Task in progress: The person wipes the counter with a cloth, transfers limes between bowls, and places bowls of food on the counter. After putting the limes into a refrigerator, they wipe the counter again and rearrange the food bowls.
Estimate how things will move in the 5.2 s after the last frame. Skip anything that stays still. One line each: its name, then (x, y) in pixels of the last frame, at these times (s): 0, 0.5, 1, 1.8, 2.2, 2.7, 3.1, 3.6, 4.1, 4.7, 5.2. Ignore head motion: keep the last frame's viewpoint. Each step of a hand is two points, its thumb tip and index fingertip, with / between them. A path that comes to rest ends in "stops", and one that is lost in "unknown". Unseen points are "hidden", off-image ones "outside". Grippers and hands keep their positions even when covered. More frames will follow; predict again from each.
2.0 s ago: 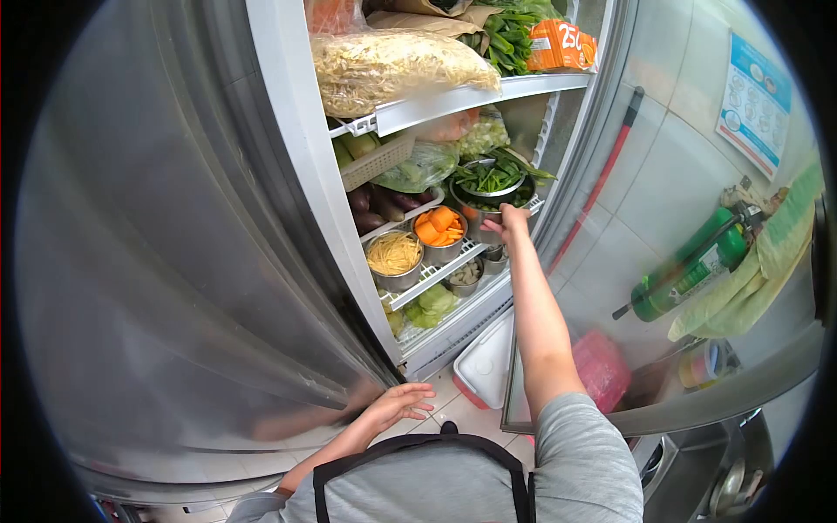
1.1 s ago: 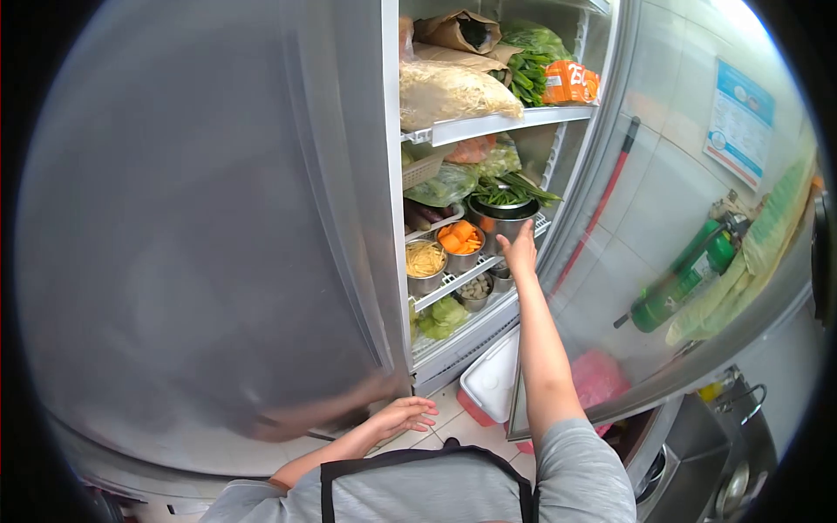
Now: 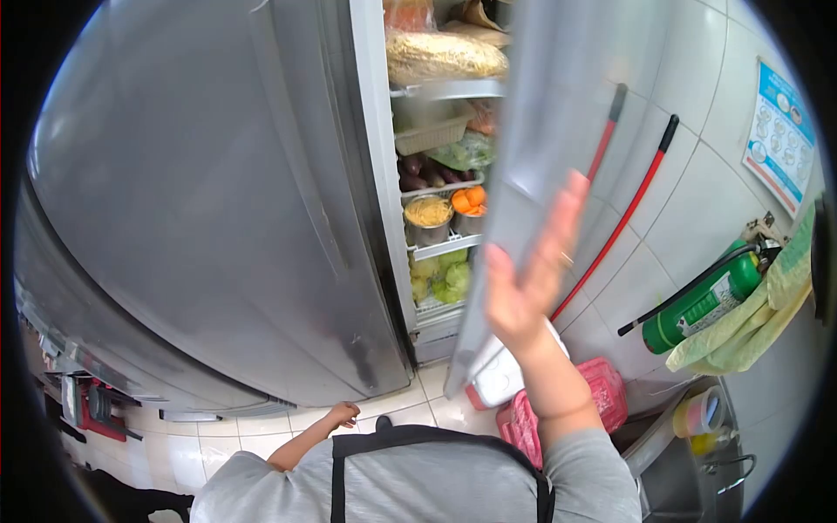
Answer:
glass refrigerator door: (556, 170) (501, 170) (484, 183) hidden hidden hidden hidden hidden hidden hidden hidden
left hand: (358, 409)/(359, 409) (317, 458)/(318, 455) (329, 454)/(328, 455) outside outside/(212, 522) outside outside (120, 475)/(121, 471) (131, 484)/(135, 486) (96, 459)/(98, 459) (105, 477)/(108, 478)
right hand: (496, 241)/(568, 189) (366, 121)/(387, 85) (406, 254)/(404, 234) (242, 447)/(239, 449) (186, 447)/(185, 446) (132, 444)/(131, 443) (124, 441)/(124, 440) (107, 408)/(108, 406) (82, 416)/(83, 416) (73, 400)/(73, 399) (59, 386)/(59, 382)

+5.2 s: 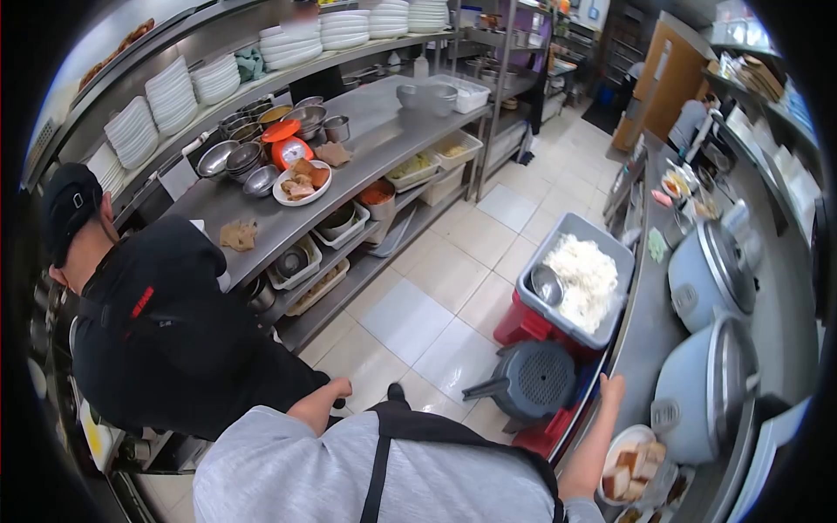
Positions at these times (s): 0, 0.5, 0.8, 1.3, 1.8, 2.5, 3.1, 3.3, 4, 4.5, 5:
pink cloth: (662, 199) (662, 199) (662, 199) (662, 199) (662, 199) (662, 199) (662, 199) (662, 199) (641, 154) (625, 129) (649, 123)
left hand: (348, 389)/(349, 389) (376, 292)/(378, 293) (400, 269)/(401, 270) (420, 215)/(419, 217) (448, 180)/(446, 183) (498, 162)/(496, 164) (523, 154)/(520, 157) (531, 151)/(528, 153) (569, 146)/(567, 149) (576, 145)/(573, 147) (581, 130)/(579, 133)
right hand: (602, 374)/(612, 374) (626, 351)/(624, 354) (626, 354)/(625, 357) (608, 251)/(613, 255) (522, 179)/(525, 180) (590, 189)/(593, 190) (583, 161)/(585, 163) (611, 161)/(614, 162) (641, 154)/(641, 155) (628, 131)/(629, 131) (654, 124)/(655, 125)

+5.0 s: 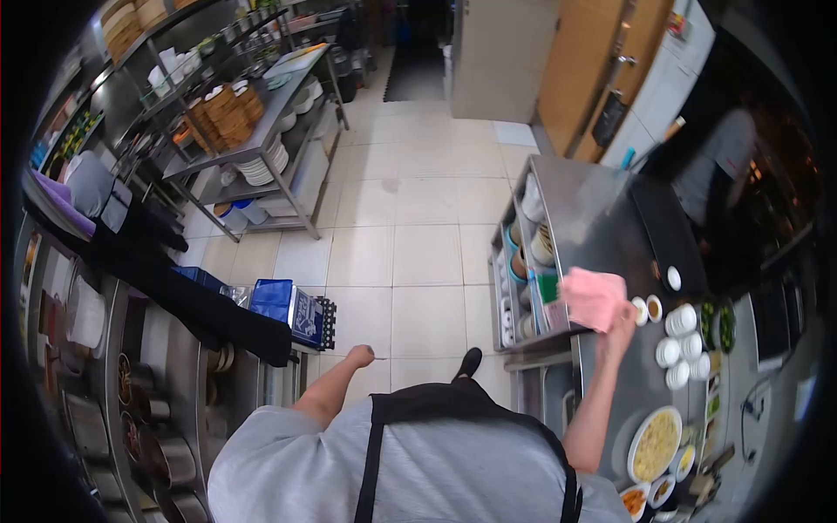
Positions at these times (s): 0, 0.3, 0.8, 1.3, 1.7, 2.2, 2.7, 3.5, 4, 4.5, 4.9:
pink cloth: (592, 297) (587, 269) (568, 176) (566, 187) (633, 241) (606, 187) (602, 245) (600, 250) (599, 249) (598, 252) (547, 261)
wooden clothespin: hidden hidden (656, 270) (656, 270) (656, 270) (656, 270) (656, 270) hidden hidden (616, 206) (616, 252)
left hand: (371, 354)/(371, 355) (391, 330)/(389, 332) (408, 276)/(405, 277) (419, 188)/(416, 191) (487, 191)/(483, 193) (551, 138)/(553, 137) (651, 242)/(661, 249) (651, 252)/(659, 257) (629, 208)/(640, 209) (615, 198)/(621, 202) (597, 213)/(606, 219)
right hand: (616, 304)/(616, 302) (584, 274)/(603, 257) (564, 175)/(579, 168) (557, 198)/(567, 182) (618, 237)/(635, 237) (591, 187)/(608, 180) (587, 239)/(606, 240) (588, 244)/(607, 249) (585, 244)/(606, 247) (585, 247)/(605, 250) (542, 270)/(559, 272)

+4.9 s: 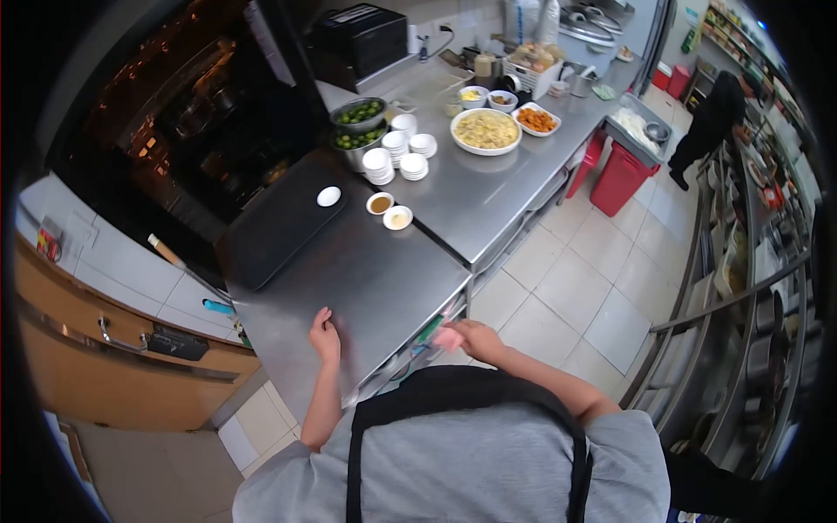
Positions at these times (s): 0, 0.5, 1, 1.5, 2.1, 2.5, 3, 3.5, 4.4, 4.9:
pink cloth: (449, 339) (595, 279) (514, 160) (496, 177) (524, 185) (499, 181) (490, 187) (488, 185) (510, 177) (626, 166)
wooden clothespin: (366, 273) (486, 229) (525, 181) (599, 198) (599, 177) (574, 179) (552, 174) (566, 176) hidden hidden
left hand: (326, 319)/(327, 305) (477, 224)/(479, 215) (521, 171)/(517, 165) (505, 169)/(493, 162) (508, 153)/(508, 157) (507, 183)/(492, 176) (512, 205)/(488, 190) (513, 206)/(486, 187) (521, 187)/(519, 186) (625, 168)/(625, 164)
right hand: (460, 336)/(450, 321) (594, 266)/(592, 266) (545, 176)/(539, 164) (604, 201)/(606, 196) (600, 178)/(600, 169) (579, 177)/(576, 173) (559, 176)/(557, 175) (574, 169)/(573, 173) (583, 189)/(580, 194) (625, 158)/(612, 159)

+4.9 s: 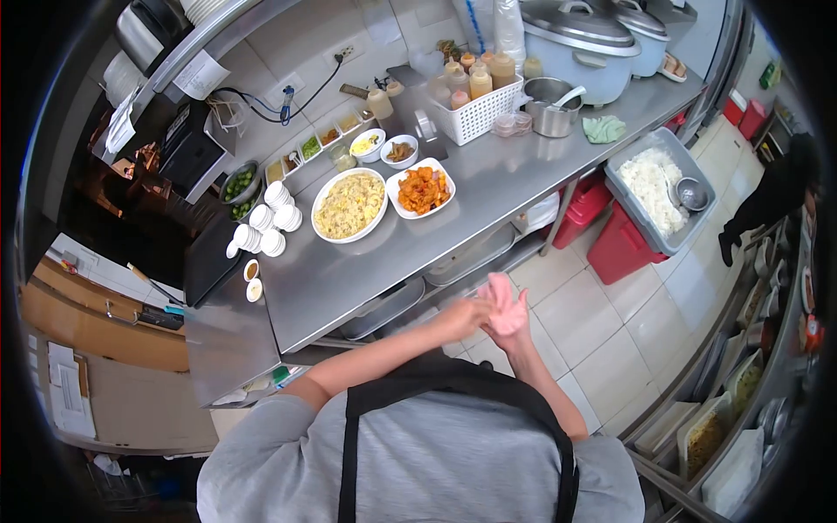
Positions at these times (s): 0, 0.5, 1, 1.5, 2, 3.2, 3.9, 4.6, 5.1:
pink cloth: (504, 305) (529, 198) (578, 154) (550, 165) (508, 197) (455, 201) (418, 220) (599, 163) (468, 205)
square white bowl of orange food: (421, 190) (421, 190) (420, 191) (421, 192) (450, 194) (351, 219) (294, 262) stops
left hand: (485, 314)/(494, 304) (433, 273)/(438, 265) (397, 214)/(394, 212) (408, 213)/(404, 199) (419, 214)/(422, 198) (333, 249)/(333, 233) (304, 272)/(304, 273) (363, 245)/(367, 245) (479, 182)/(467, 174)
right hand: (518, 286)/(494, 281) (512, 194)/(521, 175) (555, 152)/(569, 138) (541, 154)/(538, 140) (476, 160)/(464, 159) (431, 164)/(409, 172) (399, 233)/(393, 201) (584, 166)/(584, 150) (471, 168)/(460, 166)

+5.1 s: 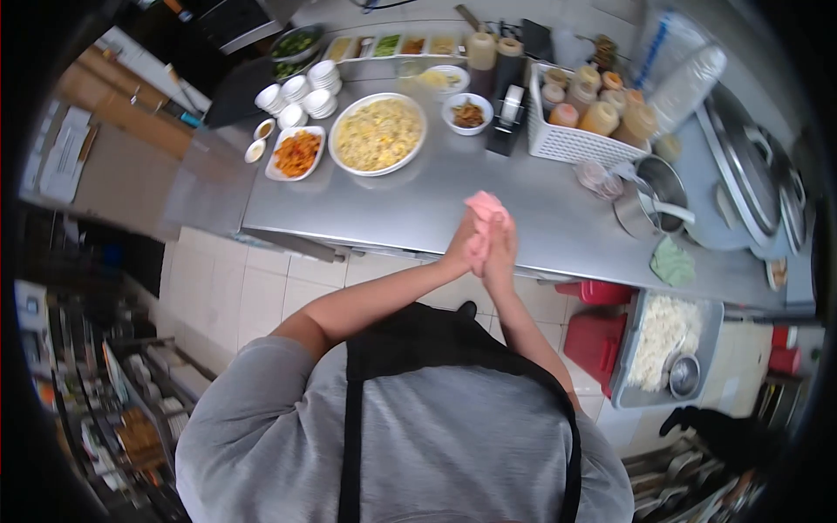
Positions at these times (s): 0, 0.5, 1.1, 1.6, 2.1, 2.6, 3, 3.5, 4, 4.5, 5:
pink cloth: (485, 222) (588, 229) (316, 224) (340, 249) (494, 217) (487, 213) stops
wooden clothespin: hidden hidden hidden hidden hidden hidden (391, 244) (390, 253) (392, 253) (337, 276) (314, 156)
left hand: (497, 232)/(495, 209) (416, 264)/(421, 246) (269, 275)/(282, 268) (270, 263)/(291, 264) (274, 306)/(277, 302) (265, 317)/(265, 312) (264, 319)/(264, 313) (274, 318)/(274, 312) (278, 319)/(277, 315) (296, 316)/(295, 315) (298, 290)/(298, 287)
right hand: (494, 219)/(491, 201) (568, 228)/(580, 213) (296, 250)/(291, 240) (312, 251)/(312, 245) (399, 212)/(412, 214) (388, 248)/(397, 241) (390, 244)/(395, 241) (382, 248)/(389, 242) (384, 245)/(400, 235) (345, 266)/(344, 260) (321, 144)/(316, 142)

